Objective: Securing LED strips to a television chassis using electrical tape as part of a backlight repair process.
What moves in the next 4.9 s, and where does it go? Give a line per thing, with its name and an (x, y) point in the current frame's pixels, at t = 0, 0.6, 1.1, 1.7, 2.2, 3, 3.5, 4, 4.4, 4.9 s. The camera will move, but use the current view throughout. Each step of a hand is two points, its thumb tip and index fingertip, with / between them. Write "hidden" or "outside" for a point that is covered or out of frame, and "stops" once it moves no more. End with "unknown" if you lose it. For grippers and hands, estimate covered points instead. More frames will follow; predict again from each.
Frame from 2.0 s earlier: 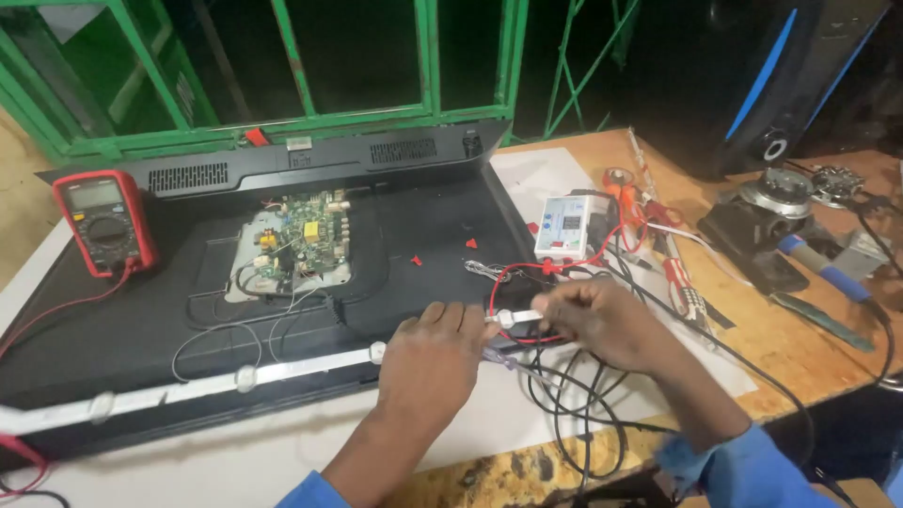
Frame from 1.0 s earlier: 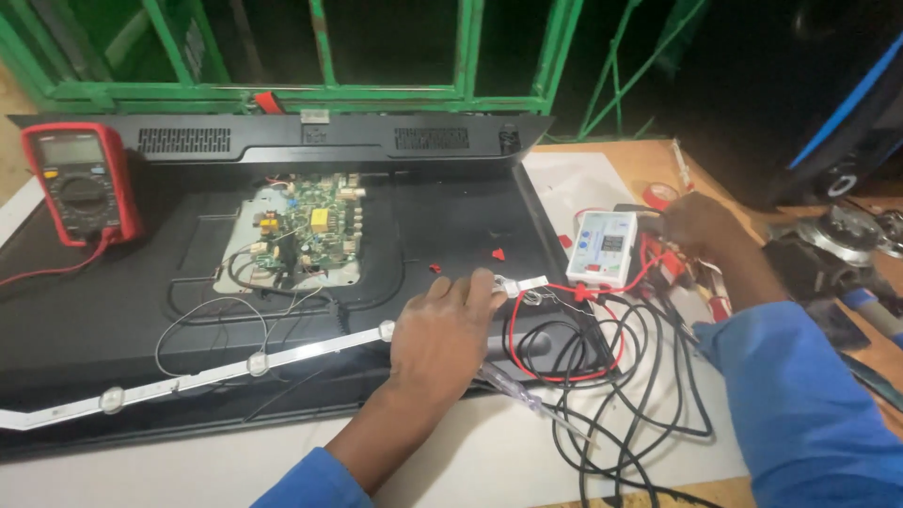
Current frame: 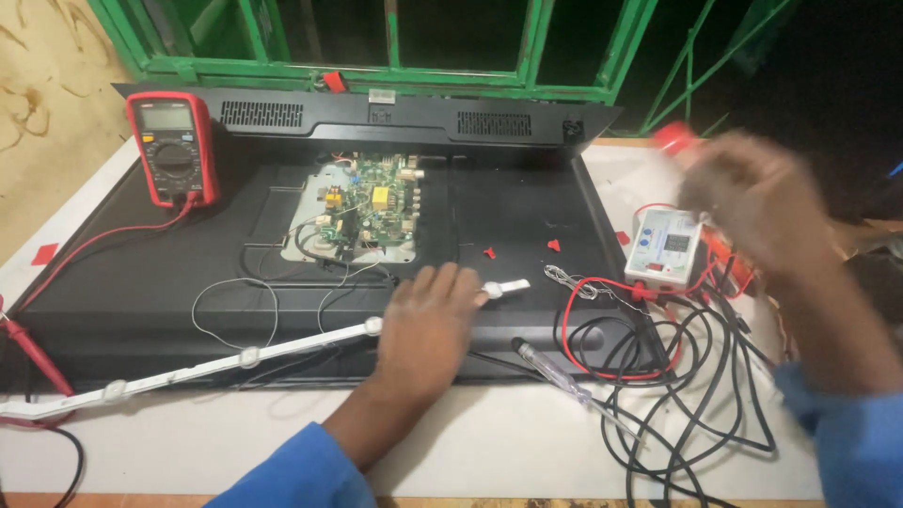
white LED backlight strip: (250, 357) (246, 363) (247, 369) (241, 383) stops
roll of red electrical tape: (677, 143) (536, 283) (565, 312) (549, 318) (541, 325) (554, 324) (563, 335) (561, 350) (568, 333) (567, 333)
left hand: (482, 292)/(464, 300) (480, 298)/(462, 289) (491, 309)/(467, 298) (504, 310)/(530, 291) (542, 350)/(527, 338) (566, 353)/(539, 347) (536, 327)/(539, 332) (511, 347)/(528, 341) (515, 354)/(515, 360) (531, 328)/(542, 320)
right hand: (681, 178)/(684, 174) (567, 283)/(527, 299) (598, 290)/(559, 342) (578, 306)/(562, 356) (585, 286)/(583, 381) (601, 275)/(578, 361) (591, 267)/(589, 352) (567, 299)/(520, 351) (576, 283)/(545, 331) (576, 276)/(543, 338)

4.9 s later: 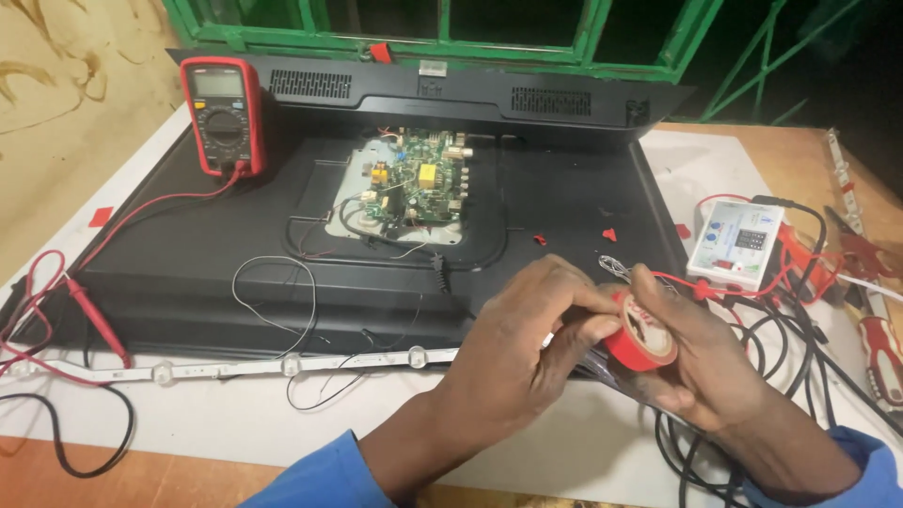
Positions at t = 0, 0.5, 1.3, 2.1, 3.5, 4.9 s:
white LED backlight strip: (292, 364) (290, 366) (291, 365) (282, 357) (269, 354) (251, 349)
roll of red electrical tape: (641, 333) (599, 321) (643, 309) (640, 301) (646, 304) (632, 338)
left hand: (608, 326)/(615, 317) (580, 299)/(580, 302) (531, 347)/(533, 335) (542, 313)/(556, 303) (573, 309)/(562, 340) (572, 293)/(548, 318)
right hand: (643, 269)/(601, 334) (608, 331)/(579, 284) (613, 294)/(615, 310) (595, 307)/(619, 305) (621, 320)/(635, 315) (626, 307)/(616, 304)

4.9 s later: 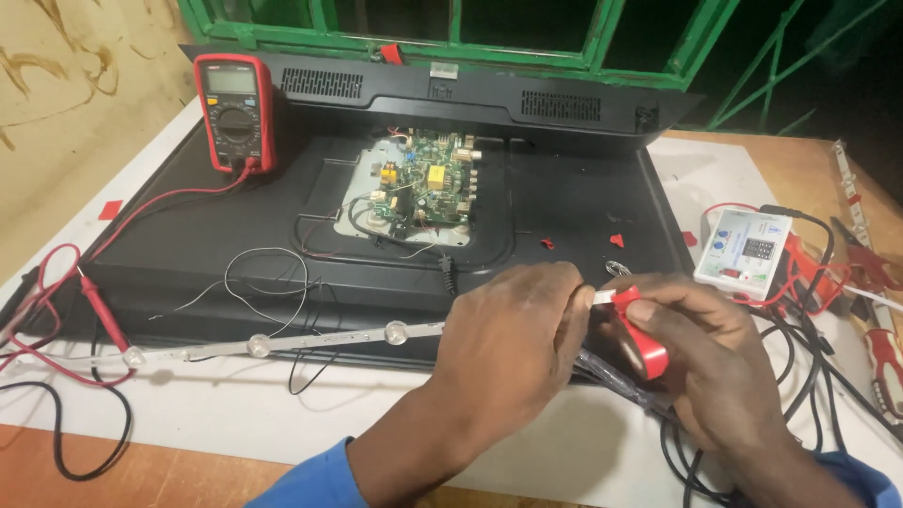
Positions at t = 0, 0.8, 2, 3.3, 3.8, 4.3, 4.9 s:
roll of red electrical tape: (639, 343) (636, 346) (634, 349) (617, 359) (599, 359) (594, 358) (589, 329)
left hand: (582, 297)/(557, 321) (595, 301)/(559, 323) (584, 316)/(556, 324) (591, 306)/(569, 301) (592, 317)/(572, 310) (584, 316)/(570, 312) (597, 321)/(577, 314)
right hand: (634, 312)/(624, 309) (625, 301)/(625, 317) (637, 320)/(627, 304) (622, 330)/(607, 325) (611, 325)/(595, 312) (606, 321)/(584, 319) (602, 327)/(596, 280)

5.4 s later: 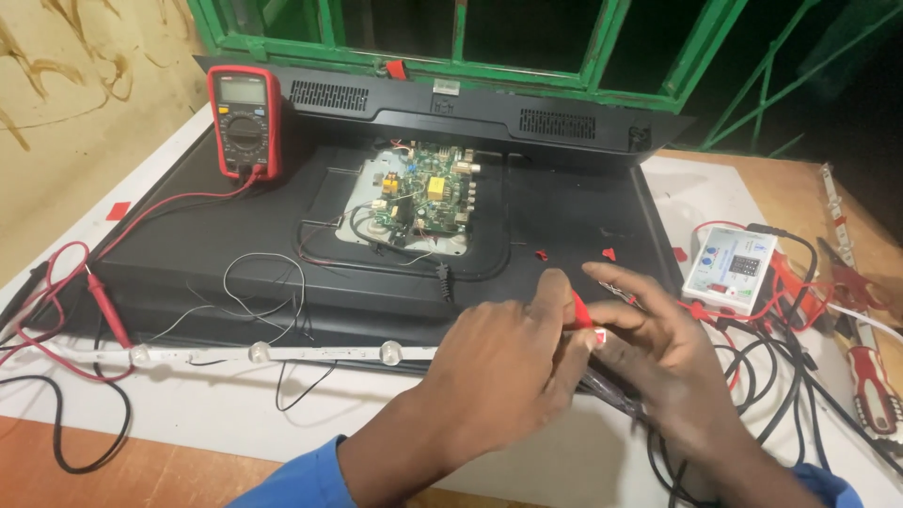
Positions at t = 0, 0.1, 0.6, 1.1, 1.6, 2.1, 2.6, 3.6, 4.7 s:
white LED backlight strip: (260, 353) (259, 354) (263, 359) (237, 343) (252, 327) (284, 321) (331, 326) (302, 321) (298, 324)
roll of red electrical tape: (578, 310) (579, 307) (588, 310) (572, 346) (563, 353) (581, 352) (648, 345) (613, 362) (595, 368)
red-handled scissors: (849, 285) (849, 285) (849, 285) (849, 285) (849, 285) (849, 285) (857, 281) (769, 372) (700, 346)
left hand: (586, 340)/(559, 319) (583, 341)/(555, 316) (560, 346)/(544, 318) (530, 323)/(525, 327) (564, 315)/(545, 330) (565, 321)/(561, 317) (630, 324)/(618, 306) (610, 339)/(576, 328) (602, 348)/(595, 297)
right hand: (593, 341)/(588, 269) (604, 341)/(587, 272) (613, 337)/(636, 305) (577, 365)/(601, 361) (544, 379)/(591, 382) (546, 361)/(601, 369) (879, 258)/(855, 249) (801, 413)/(733, 341) (744, 350)/(701, 320)

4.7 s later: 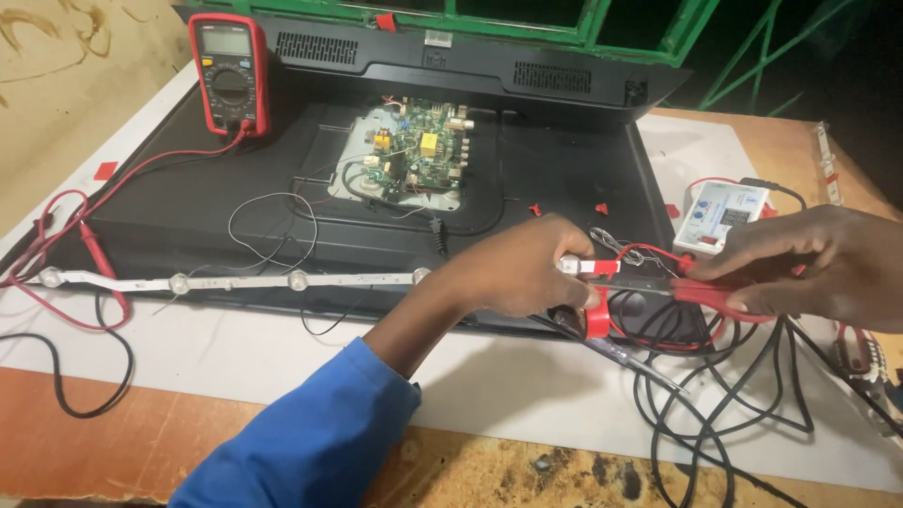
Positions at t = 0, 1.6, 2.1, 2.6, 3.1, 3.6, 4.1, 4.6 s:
white LED backlight strip: (298, 279) (518, 175) (542, 152) (515, 53) outside outside outside (252, 113)
roll of red electrical tape: (590, 313) (591, 359) stops
red-handled scissors: (691, 292) (648, 255) stops
left hand: (597, 297)/(590, 252) (519, 193)/(503, 181) (501, 169)/(511, 169) (451, 99)/(478, 129) (409, 29)/(443, 8) (359, 27)/(377, 11) (292, 12)/(320, 22) (384, 54)/(370, 105)

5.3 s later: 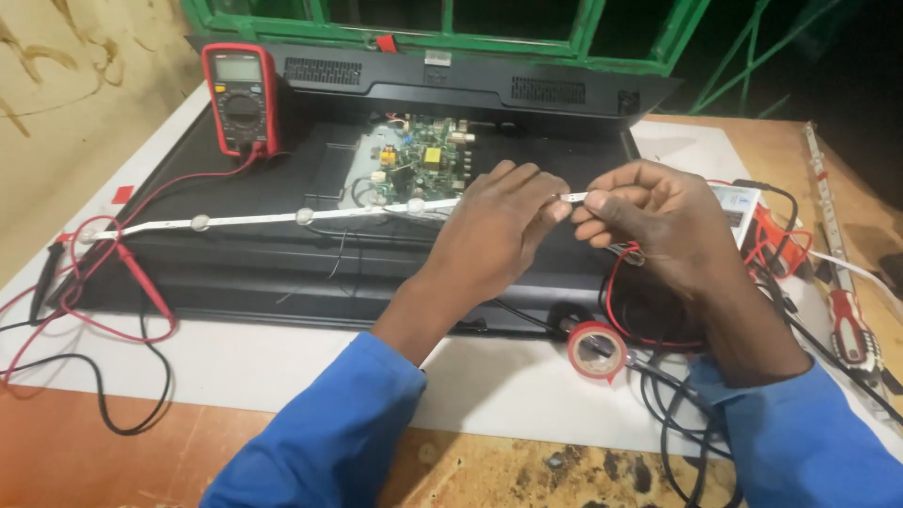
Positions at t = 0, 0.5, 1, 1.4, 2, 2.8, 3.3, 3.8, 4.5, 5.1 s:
white LED backlight strip: (305, 216) (289, 230) (280, 233) (282, 238) (273, 242) (284, 238) (276, 232) (284, 237) (285, 238) (290, 252)
roll of red electrical tape: (597, 350) (597, 352) (597, 262) (592, 246) (569, 244) (596, 268) (580, 279) (577, 284) (574, 217) (587, 221)
left hand: (561, 204)/(562, 205) (518, 229)/(537, 223) (547, 224)/(539, 224) (579, 267)/(570, 229) (543, 231)/(539, 232) (571, 219)/(563, 172) (526, 229)/(557, 225) (545, 245)/(570, 230) (576, 249)/(569, 246) (540, 244)/(537, 245)
right hand: (588, 198)/(591, 198) (595, 362)/(571, 316) (591, 254)/(593, 259) (594, 240)/(594, 254) (601, 215)/(596, 219) (589, 237)/(580, 246) (584, 238)/(572, 261) (579, 232)/(596, 291) (589, 252)/(587, 201) (600, 252)/(629, 214)

